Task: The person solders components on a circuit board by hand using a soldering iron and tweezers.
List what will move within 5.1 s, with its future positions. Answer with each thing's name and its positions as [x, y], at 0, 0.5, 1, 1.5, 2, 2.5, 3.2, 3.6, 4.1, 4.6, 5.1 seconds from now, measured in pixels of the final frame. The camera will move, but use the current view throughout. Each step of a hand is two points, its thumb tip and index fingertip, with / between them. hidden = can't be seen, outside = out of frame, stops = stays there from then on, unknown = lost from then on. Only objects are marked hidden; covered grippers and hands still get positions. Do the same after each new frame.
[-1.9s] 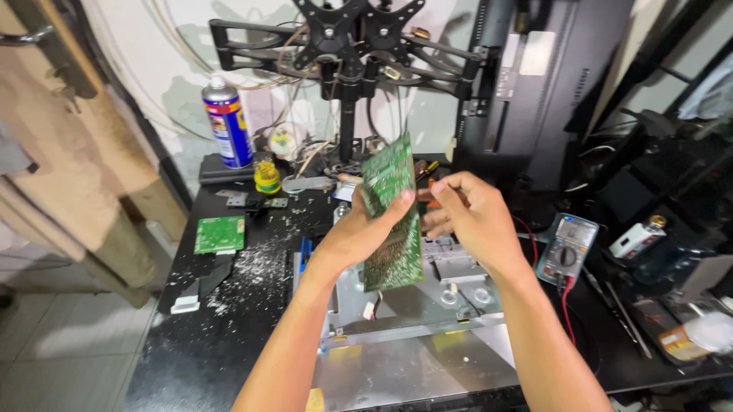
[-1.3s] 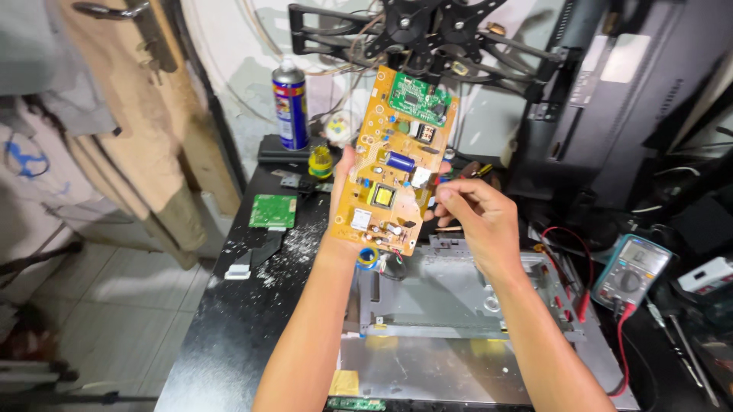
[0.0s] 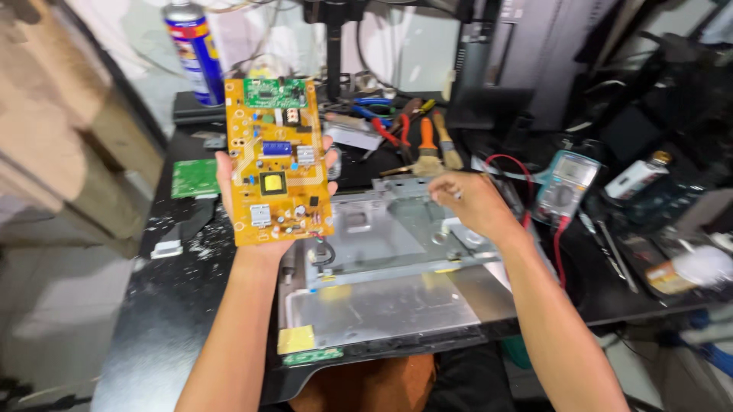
yellow power supply circuit board: [277, 160] [334, 173] [349, 178] [360, 183] [360, 186] [359, 186] [335, 177] [330, 174] [343, 180] stops
metal tweezers: hidden hidden hidden hidden [513, 207] [510, 207] [524, 175] [512, 174] [492, 176] [483, 179] [481, 182]
left hand: [212, 153]/[298, 124] [283, 153]/[354, 139] [303, 155]/[366, 144] [321, 154]/[380, 148] [321, 154]/[378, 146] [321, 155]/[378, 147] [286, 157]/[354, 143] [279, 156]/[350, 140] [293, 158]/[365, 150] [298, 162]/[368, 155] [298, 162]/[368, 157]
right hand: [434, 197]/[432, 189] [450, 200]/[451, 195] [454, 201]/[454, 195] [544, 204]/[542, 204] [534, 207]/[535, 203] [532, 206]/[532, 202] [535, 160]/[546, 147] [512, 173]/[506, 154] [486, 177]/[495, 165] [476, 181]/[484, 173] [476, 182]/[482, 177]

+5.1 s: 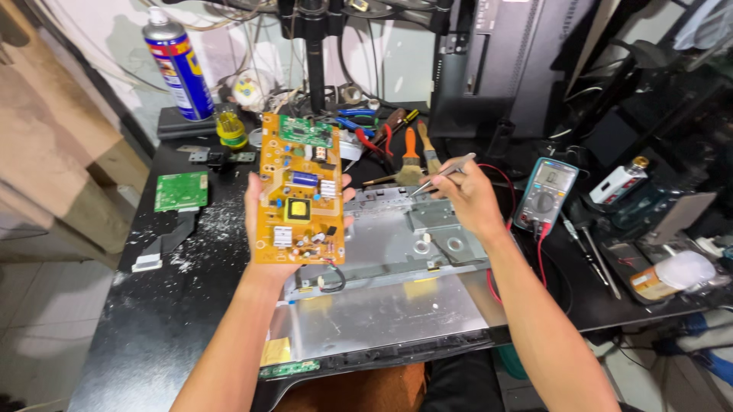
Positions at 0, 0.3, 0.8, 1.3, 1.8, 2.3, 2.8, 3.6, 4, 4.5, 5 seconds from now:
yellow power supply circuit board: [300, 190] [296, 190] [241, 179] [234, 178] [237, 179] [239, 183] [241, 180] stops
metal tweezers: [442, 175] [425, 174] [339, 207] [308, 224] stops
left hand: [249, 172]/[324, 160] [241, 175]/[323, 162] [171, 177]/[258, 138] [168, 175]/[254, 140] [171, 172]/[255, 139] [172, 172]/[255, 139] [176, 171]/[258, 141] [178, 174]/[260, 142] stops
right hand: [436, 176]/[442, 170] [427, 171]/[436, 171] [332, 209]/[352, 211] [304, 225]/[318, 229] [311, 219]/[322, 221] [312, 222]/[323, 222] [313, 223]/[322, 220] [310, 226]/[322, 223] stops

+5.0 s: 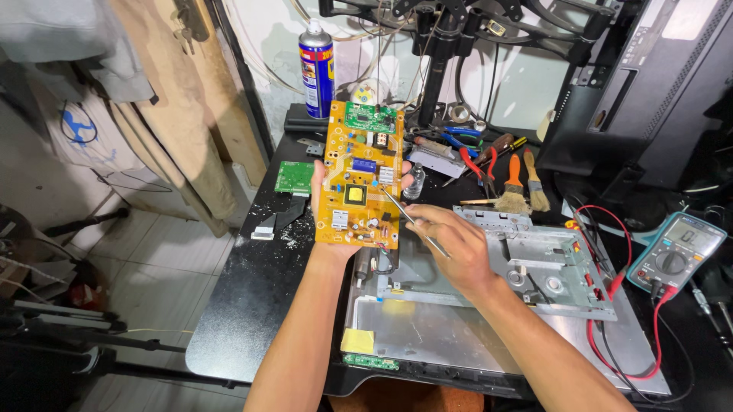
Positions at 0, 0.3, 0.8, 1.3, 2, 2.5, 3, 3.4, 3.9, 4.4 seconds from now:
metal tweezers: [415, 223] [416, 224] [417, 225] [421, 222] [429, 225] [439, 211] [426, 223] [421, 214] [413, 208] [414, 203]
left hand: [312, 157]/[384, 145] [313, 158]/[383, 144] [313, 157]/[385, 145] [312, 158]/[384, 144] [319, 160]/[390, 146] stops
right hand: [410, 229]/[423, 228] [410, 230]/[423, 227] [410, 230]/[424, 228] [414, 228]/[429, 222] [418, 223]/[437, 222] [431, 212]/[444, 216] [417, 222]/[419, 206] [428, 225]/[416, 199] [425, 224]/[417, 201] [430, 218]/[420, 198]

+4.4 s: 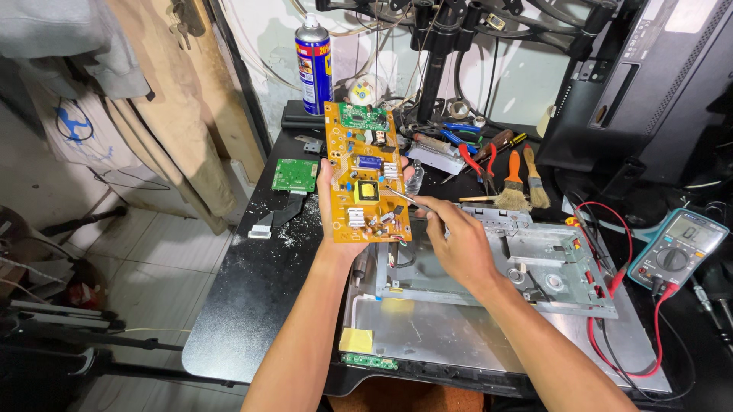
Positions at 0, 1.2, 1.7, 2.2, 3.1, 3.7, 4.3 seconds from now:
yellow power supply circuit board: [365, 173] [437, 227] [441, 244] [435, 247] stops
metal tweezers: [412, 201] [475, 185] [468, 188] [449, 193] [443, 193] [437, 195] [437, 196]
left hand: [320, 158]/[387, 146] [421, 202]/[436, 211] [428, 223]/[404, 235] [407, 184]/[404, 175] [407, 189]/[413, 190] [415, 196]/[418, 195] [414, 196]/[417, 195]
right hand: [428, 216]/[418, 196] [480, 195]/[472, 186] [474, 198]/[466, 188] [462, 203]/[454, 192] [450, 203]/[447, 193] [445, 206]/[445, 195] [441, 207]/[442, 194]

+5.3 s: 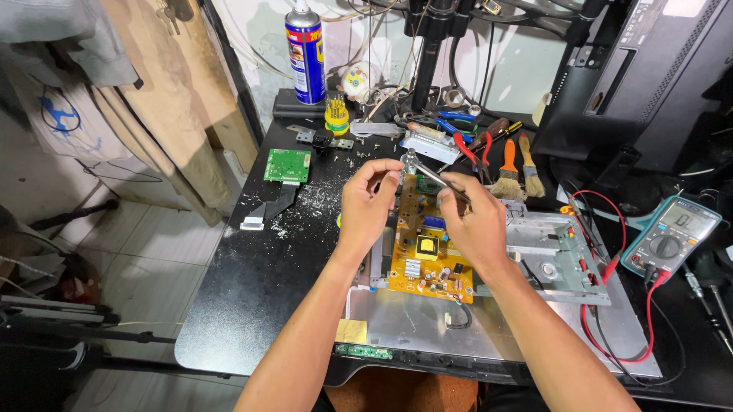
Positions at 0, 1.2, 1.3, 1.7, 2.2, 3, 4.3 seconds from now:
yellow power supply circuit board: [429, 237] [429, 237] [429, 237] [432, 237] [434, 231] [417, 178] [381, 145]
metal tweezers: [438, 181] [439, 176] [440, 175] [449, 177] [459, 171] [475, 164] [455, 177]
left hand: [399, 173]/[402, 166] [399, 191]/[395, 189] [404, 195]/[396, 194] [414, 216]/[400, 201] [418, 213]/[416, 203] [381, 170]/[384, 155] [348, 155]/[346, 138]
right hand: [445, 191]/[446, 176] [443, 191]/[446, 181] [444, 190]/[447, 180] [448, 186]/[452, 180] [460, 180]/[466, 176] [472, 174]/[480, 172] [456, 182]/[462, 179]

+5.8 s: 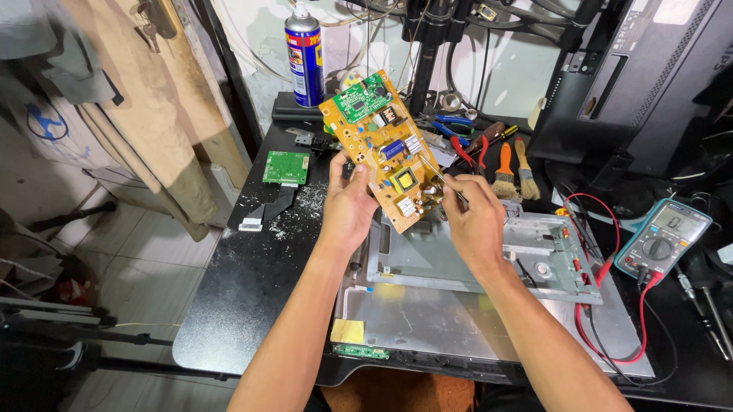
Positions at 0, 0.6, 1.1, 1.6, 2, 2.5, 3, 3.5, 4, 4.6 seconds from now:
yellow power supply circuit board: [386, 152] [376, 166] [395, 178] [395, 179] [395, 182] [399, 187] [395, 187] stops
metal tweezers: [444, 181] [439, 191] [435, 193] [428, 192] [444, 188] [450, 183] [462, 176] [466, 178] [460, 182] [460, 181]
left hand: [361, 166]/[358, 148] [356, 167]/[363, 154] [406, 188]/[395, 178] [392, 178]/[393, 174] [391, 178]/[392, 177] [396, 183]/[397, 182] [374, 179]/[364, 154] [362, 167]/[367, 155] stops
right hand: [446, 189]/[447, 180] [439, 198]/[441, 187] [436, 198]/[436, 186] [435, 202]/[434, 189] [445, 194]/[460, 173] [455, 185]/[458, 179] [469, 176]/[482, 167] [466, 179]/[492, 155] [457, 184]/[481, 164] [458, 184]/[482, 164]

